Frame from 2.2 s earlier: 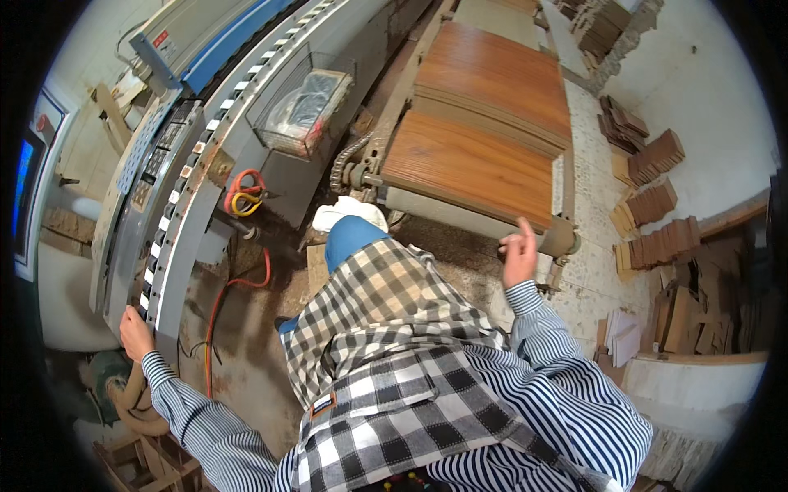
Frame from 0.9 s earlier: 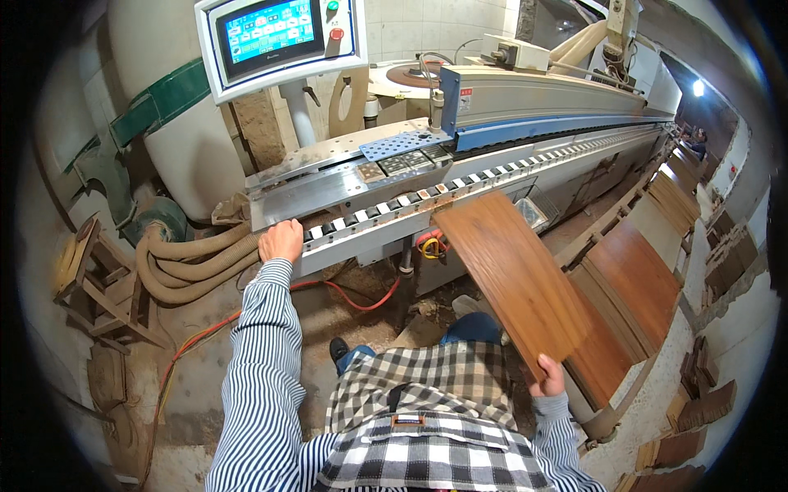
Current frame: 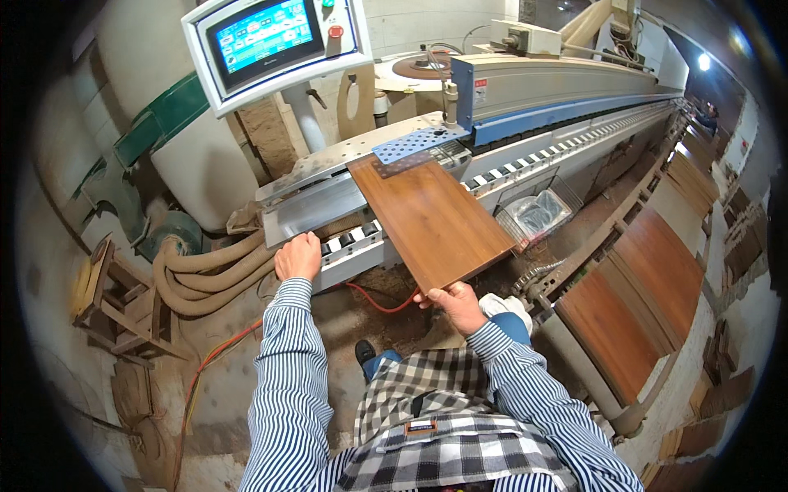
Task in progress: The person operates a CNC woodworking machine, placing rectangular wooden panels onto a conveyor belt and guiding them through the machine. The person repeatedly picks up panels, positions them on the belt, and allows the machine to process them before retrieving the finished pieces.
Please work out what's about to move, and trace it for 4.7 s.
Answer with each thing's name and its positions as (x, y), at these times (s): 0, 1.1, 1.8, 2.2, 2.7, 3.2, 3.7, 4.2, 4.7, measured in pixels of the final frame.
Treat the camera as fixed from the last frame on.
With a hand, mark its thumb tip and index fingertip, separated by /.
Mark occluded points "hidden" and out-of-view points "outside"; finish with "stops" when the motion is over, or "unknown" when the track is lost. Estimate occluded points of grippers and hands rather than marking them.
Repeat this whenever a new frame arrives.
brown wood-grain panel: (431, 221) (612, 152) stops
brown wood-grain panel: (603, 335) (603, 335) (601, 334) (566, 292) (422, 240) (402, 234) (435, 222) (488, 203) (626, 135)
left hand: (311, 233)/(306, 247) (299, 225)/(291, 233) (300, 232)/(296, 244) (308, 232)/(305, 244) (311, 232)/(307, 245) (310, 232)/(307, 246) (309, 232)/(305, 246) (307, 233)/(303, 247) (300, 229)/(292, 237)
right hand: (430, 290)/(422, 287) (600, 395)/(622, 392) (600, 386)/(596, 384) (582, 360)/(582, 345) (443, 303)/(432, 294) (400, 308)/(391, 308) (433, 289)/(424, 298) (495, 254)/(485, 262) (570, 329)/(577, 317)

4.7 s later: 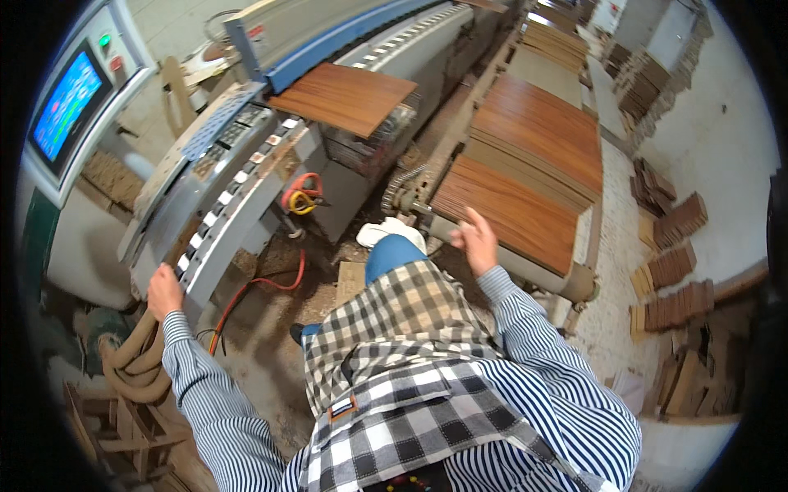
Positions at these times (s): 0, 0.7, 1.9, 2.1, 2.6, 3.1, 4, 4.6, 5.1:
brown wood-grain panel: (507, 214) (499, 215) (245, 206) (212, 218) (223, 211) (263, 175) outside stops
brown wood-grain panel: hidden hidden (505, 219) (505, 219) (505, 219) (505, 219) (505, 219) (493, 219) (461, 220)
right hand: (464, 225)/(467, 210) (549, 271)/(545, 273) (305, 253)/(296, 247) (267, 286)/(259, 283) (269, 280)/(265, 285) (299, 235)/(294, 241) (500, 247)/(513, 232) (544, 277)/(542, 277) (524, 277)/(520, 262)

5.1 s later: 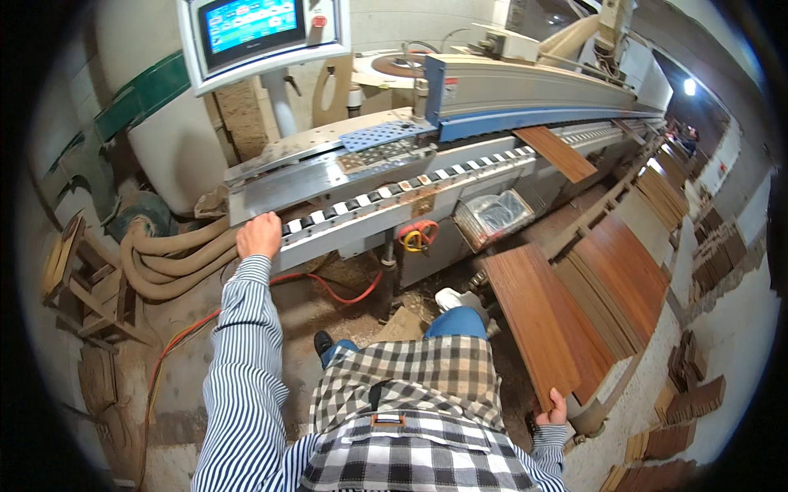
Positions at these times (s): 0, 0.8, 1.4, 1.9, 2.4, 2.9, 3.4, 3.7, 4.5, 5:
brown wood-grain panel: (532, 320) (352, 210) (380, 203) (426, 189) (571, 144) stops
brown wood-grain panel: (589, 351) (589, 351) (589, 351) (589, 351) (589, 351) (559, 335) (550, 338) (546, 341) (363, 211) (352, 197)
right hand: (552, 390)/(554, 377) (361, 290)/(351, 283) (374, 280)/(367, 278) (424, 256)/(416, 265) (499, 253)/(481, 263) (580, 399)/(585, 399) (558, 401)/(553, 399) (553, 403)/(555, 392) (400, 279)/(391, 268) (362, 291)/(352, 286)

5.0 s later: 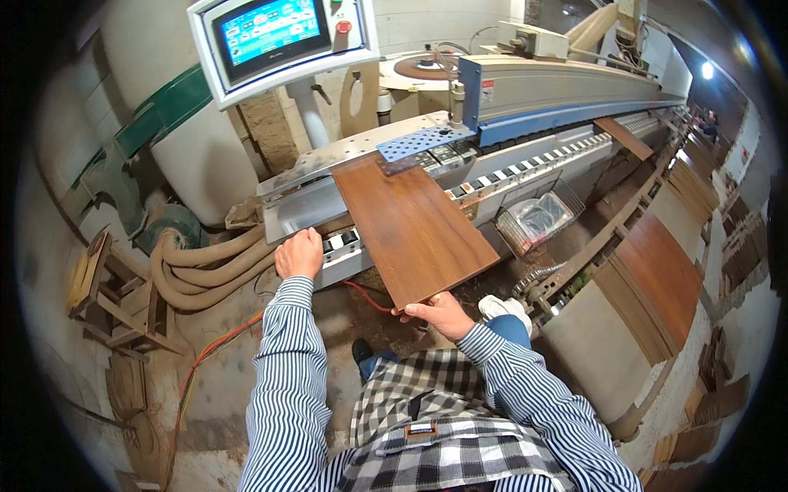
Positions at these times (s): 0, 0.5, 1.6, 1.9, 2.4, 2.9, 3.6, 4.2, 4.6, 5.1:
brown wood-grain panel: (414, 230) (459, 212) (613, 166) (613, 166) (613, 166) (613, 166) (613, 166) (613, 166) (613, 166) hidden
brown wood-grain panel: (653, 288) (653, 288) (651, 286) (653, 288) (649, 290) (514, 256) (368, 199) (385, 191) (391, 187) (467, 167)
left hand: (312, 229)/(308, 243) (309, 230)/(304, 242) (297, 228)/(290, 238) (298, 227)/(291, 237) (302, 228)/(297, 240) (330, 241)/(321, 221) (319, 248)/(307, 230) (324, 236)/(307, 223) (335, 227)/(317, 213) (489, 233)/(488, 218)
right hand: (408, 307)/(398, 301) (448, 282)/(437, 281) (636, 294)/(654, 283) (637, 311)/(651, 302) (656, 323)/(649, 324) (552, 296)/(548, 290) (458, 264)/(447, 261) (575, 353)/(570, 350) (601, 369)/(597, 365) (655, 387)/(654, 382)

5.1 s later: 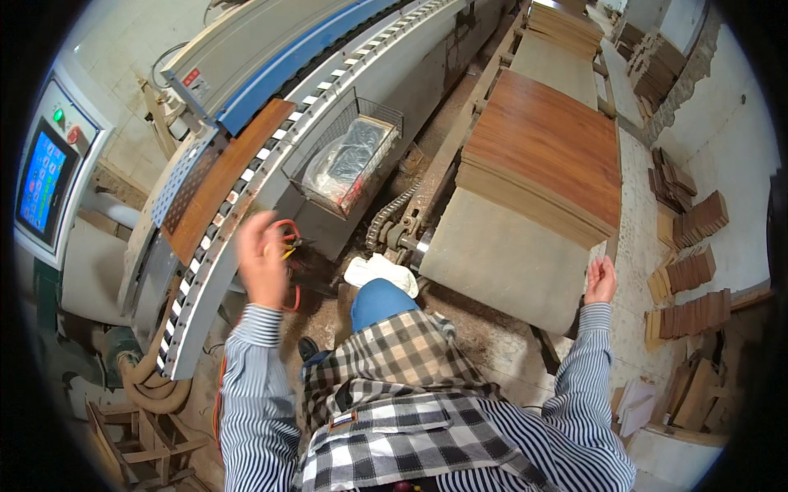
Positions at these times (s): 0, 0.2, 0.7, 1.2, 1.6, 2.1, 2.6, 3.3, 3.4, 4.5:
tall stack of wooden panels: (537, 176) (535, 177) (535, 172) (527, 181) (507, 217) (517, 229) (514, 223) hidden hidden (498, 257)
small stack of wooden panels: hidden hidden hidden hidden hidden hidden hidden (525, 234) (523, 234) (298, 383)
brown wood-grain panel: (542, 160) (542, 160) (535, 170) (528, 179) (514, 218) (523, 214) (520, 202) (527, 227) (526, 227) (334, 330)
left hand: (277, 231)/(268, 215) (405, 222)/(399, 200) (458, 204)/(463, 182) (434, 221)/(440, 199) (396, 272)/(401, 240) (267, 328)/(263, 320) (369, 280)/(360, 277) (457, 239)/(444, 241) (456, 240)/(443, 244) (271, 388)/(279, 367)
right hand: (607, 263)/(604, 256) (615, 227)/(608, 222) (615, 221)/(611, 217) (609, 240)/(611, 237) (600, 276)/(615, 265) (609, 267)/(605, 259) (610, 258)/(600, 251) (617, 244)/(602, 240) (617, 245)/(603, 241) (468, 275)/(455, 271)

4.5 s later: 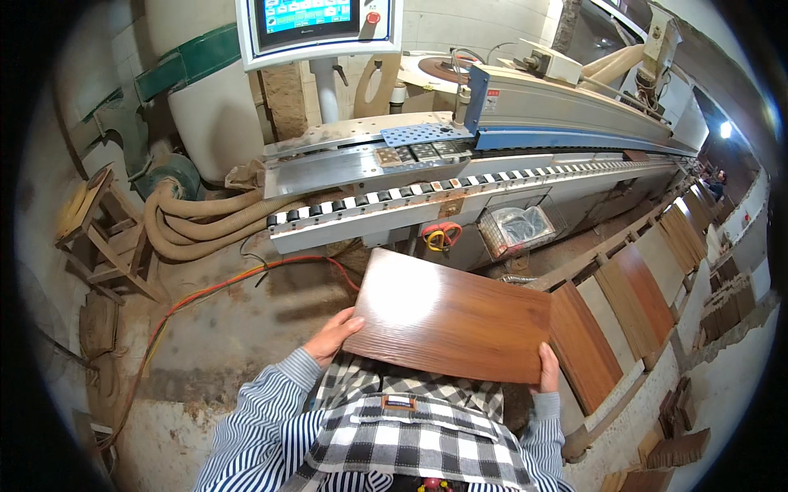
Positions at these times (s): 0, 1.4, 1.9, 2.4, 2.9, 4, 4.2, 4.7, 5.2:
small stack of wooden panels: (448, 320) (422, 291) stops
brown wood-grain panel: (448, 317) (373, 192) (383, 164) (431, 160) (550, 148) stops
brown wood-grain panel: hidden (418, 311) (418, 311) (432, 322) (472, 324) (366, 178) stops
brown wood-grain panel: hidden hidden hidden hidden (363, 319) (363, 319) (426, 324) stops
left hand: (363, 319)/(368, 313) (309, 239)/(302, 211) (332, 203)/(319, 188) (378, 191)/(354, 171) (357, 190)/(351, 178) (318, 207)/(304, 189) (325, 204)/(310, 185) (316, 209)/(298, 188) (303, 210)/(294, 191)
right hand: (544, 346)/(534, 341) (475, 204)/(463, 205) (528, 341)/(541, 326) (531, 343)/(529, 359) (564, 353)/(555, 345) (519, 333)/(530, 318) (510, 348)/(524, 340) (532, 336)/(525, 336) (526, 340)/(516, 337)

